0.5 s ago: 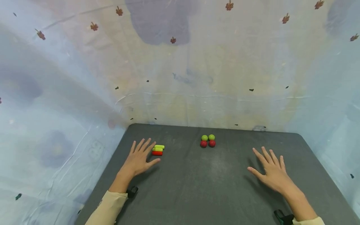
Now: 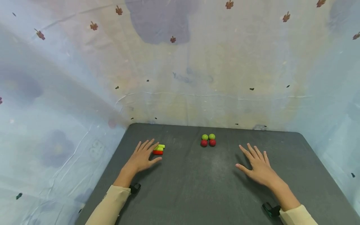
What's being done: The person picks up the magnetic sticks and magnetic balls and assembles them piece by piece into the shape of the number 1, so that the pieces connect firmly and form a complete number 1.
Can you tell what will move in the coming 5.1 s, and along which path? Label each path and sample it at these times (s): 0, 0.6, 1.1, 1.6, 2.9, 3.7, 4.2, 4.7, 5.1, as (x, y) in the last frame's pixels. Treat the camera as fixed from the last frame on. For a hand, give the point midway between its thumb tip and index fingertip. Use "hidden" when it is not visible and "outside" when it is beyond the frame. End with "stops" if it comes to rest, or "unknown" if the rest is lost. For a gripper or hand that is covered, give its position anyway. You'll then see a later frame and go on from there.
yellow magnetic stick: (161, 146) (161, 146) (161, 146) (161, 146) (163, 145) (172, 144) (179, 150) (188, 155) (192, 159)
red magnetic ball: (213, 142) (213, 142) (213, 142) (213, 142) (212, 143) (215, 143) (213, 148) (211, 153) (209, 156)
left hand: (157, 152) (158, 148) (159, 145) (160, 145) (161, 145) (170, 145) (178, 151) (186, 157) (190, 161)
right hand: (236, 157) (227, 150) (221, 147) (217, 143) (211, 143) (214, 145) (211, 149) (208, 154) (206, 157)

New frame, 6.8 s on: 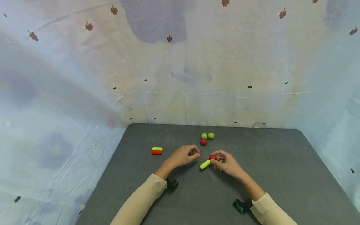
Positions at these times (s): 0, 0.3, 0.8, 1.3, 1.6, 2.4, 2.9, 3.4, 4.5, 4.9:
red magnetic ball: (203, 142) (203, 142) (203, 142) (204, 142) (203, 143) (201, 148) (197, 152) (196, 157) stops
left hand: (198, 156) (199, 148) (202, 143) (203, 143) (202, 144) (199, 149) (196, 154) (195, 159) stops

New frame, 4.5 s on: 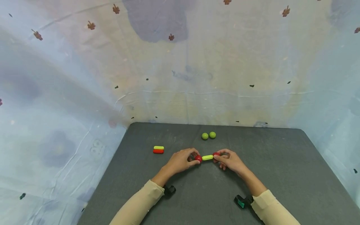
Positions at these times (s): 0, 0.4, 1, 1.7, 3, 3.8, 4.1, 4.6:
yellow magnetic stick: (208, 157) (208, 157) (208, 156) (212, 157) (215, 156) stops
red magnetic ball: (217, 155) (216, 155) (217, 155) (221, 152) (222, 151) stops
red magnetic ball: (199, 159) (198, 158) (199, 156) (205, 158) (208, 159) stops
left hand: (198, 160) (197, 160) (198, 157) (203, 159) (180, 155) (161, 150) (157, 152) (156, 154)
right hand: (213, 156) (213, 155) (211, 156) (206, 159) (208, 159) stops

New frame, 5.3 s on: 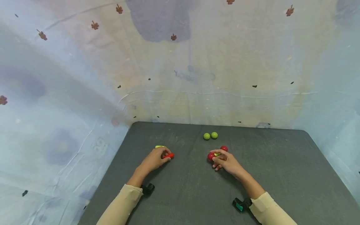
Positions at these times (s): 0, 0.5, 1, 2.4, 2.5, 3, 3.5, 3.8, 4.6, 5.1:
red magnetic stick: (169, 156) (180, 157) (189, 159) (203, 159) stops
left hand: (169, 157) (179, 159) (189, 160) (203, 161) (203, 161) (203, 154) (202, 141) (203, 138) (205, 138) (201, 140)

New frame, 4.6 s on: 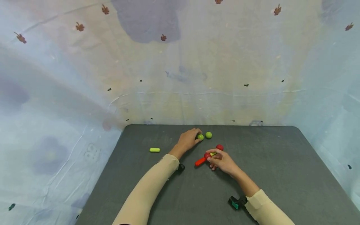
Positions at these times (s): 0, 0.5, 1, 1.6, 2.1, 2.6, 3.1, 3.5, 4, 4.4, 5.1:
green magnetic ball: (200, 137) (196, 140) (193, 146) (189, 154) (189, 162) (189, 166) (191, 165) stops
left hand: (200, 138) (195, 141) (192, 146) (188, 154) (188, 163) (188, 168) (190, 167) (191, 167) (191, 167) (182, 161) (165, 153)

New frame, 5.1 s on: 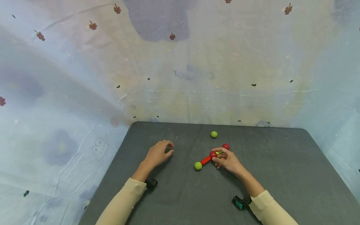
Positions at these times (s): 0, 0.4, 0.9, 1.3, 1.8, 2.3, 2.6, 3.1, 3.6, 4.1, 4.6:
yellow magnetic stick: (161, 147) (161, 147) (161, 147) (161, 147) (162, 147) (169, 152) (174, 155) (180, 161) (188, 167) (191, 170) (192, 170)
left hand: (171, 151) (166, 148) (161, 147) (159, 148) (160, 148) (167, 153) (172, 156) (180, 162) (186, 169) (189, 172) (192, 170)

